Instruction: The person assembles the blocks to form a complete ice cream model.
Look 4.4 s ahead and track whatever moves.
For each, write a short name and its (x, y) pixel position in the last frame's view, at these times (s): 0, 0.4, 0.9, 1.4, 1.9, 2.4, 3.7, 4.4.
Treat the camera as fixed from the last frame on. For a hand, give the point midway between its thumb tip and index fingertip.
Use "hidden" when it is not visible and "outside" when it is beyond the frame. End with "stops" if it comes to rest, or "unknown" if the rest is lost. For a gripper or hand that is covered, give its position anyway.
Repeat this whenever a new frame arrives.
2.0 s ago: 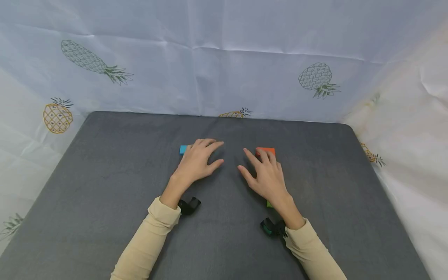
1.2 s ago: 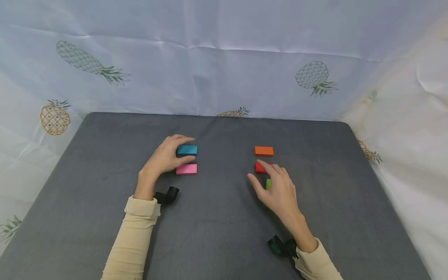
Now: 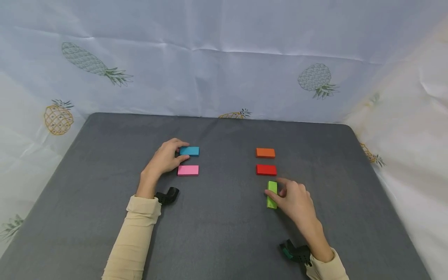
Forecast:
blue block: (189, 151) (191, 151) (192, 151) (202, 153) (211, 155) (221, 158) (229, 163) (227, 164)
lime green block: (272, 194) (274, 194) (273, 196) (272, 196) (261, 195) (244, 189) (229, 188) (229, 186)
left hand: (187, 151) (188, 151) (190, 151) (199, 153) (209, 156) (219, 159) (228, 164) (226, 166)
right hand: (271, 189) (272, 192) (272, 193) (269, 192) (259, 191) (242, 185) (227, 183) (225, 187)

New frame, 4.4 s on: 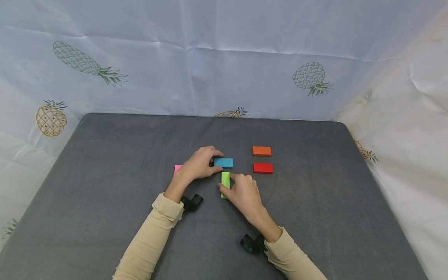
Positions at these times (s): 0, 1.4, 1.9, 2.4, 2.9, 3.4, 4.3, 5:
right hand: (222, 186) (222, 187) (221, 186) (220, 185) (228, 172) stops

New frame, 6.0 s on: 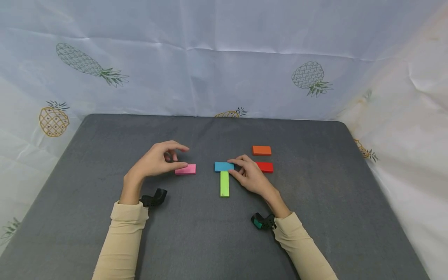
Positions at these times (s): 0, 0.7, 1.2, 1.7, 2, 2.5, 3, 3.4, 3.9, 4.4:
pink block: (186, 169) (186, 169) (186, 169) (185, 168) (185, 168) (186, 169) (186, 168) (188, 167) (194, 161) (199, 159)
left hand: (184, 160) (179, 169) (179, 172) (179, 173) (179, 173) (179, 173) (179, 172) (181, 170) (187, 166) (192, 162)

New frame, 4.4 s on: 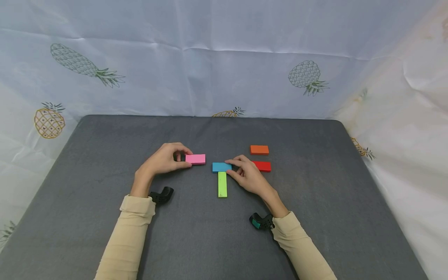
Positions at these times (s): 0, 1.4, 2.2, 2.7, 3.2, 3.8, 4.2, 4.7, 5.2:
pink block: (195, 159) (205, 159) (207, 159) (210, 159) (214, 158) (218, 159) stops
left hand: (189, 162) (199, 161) (198, 159) (202, 159) (206, 160) (211, 161) stops

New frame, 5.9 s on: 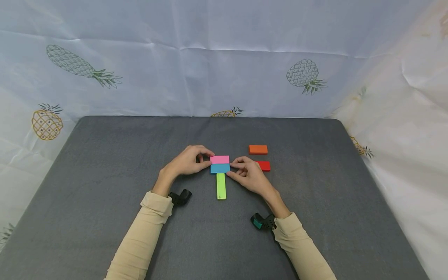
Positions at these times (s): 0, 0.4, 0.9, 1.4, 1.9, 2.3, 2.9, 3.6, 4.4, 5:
right hand: (227, 172) (227, 172) (227, 171) (227, 172) (228, 172) (230, 173) (243, 170) (258, 167) (261, 169) (262, 168)

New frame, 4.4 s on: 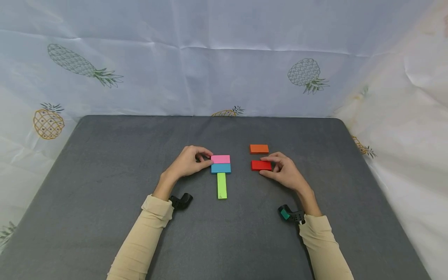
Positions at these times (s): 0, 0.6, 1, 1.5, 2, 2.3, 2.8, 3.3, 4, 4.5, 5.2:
red block: (261, 166) (261, 165) (260, 164) (251, 157) (244, 153) (239, 151) (234, 149) (232, 150) (231, 150) (229, 150) (224, 151)
right hand: (262, 168) (263, 168) (261, 166) (253, 162) (245, 156) (239, 153) (234, 150) (232, 152) (237, 151) (235, 152) (230, 151)

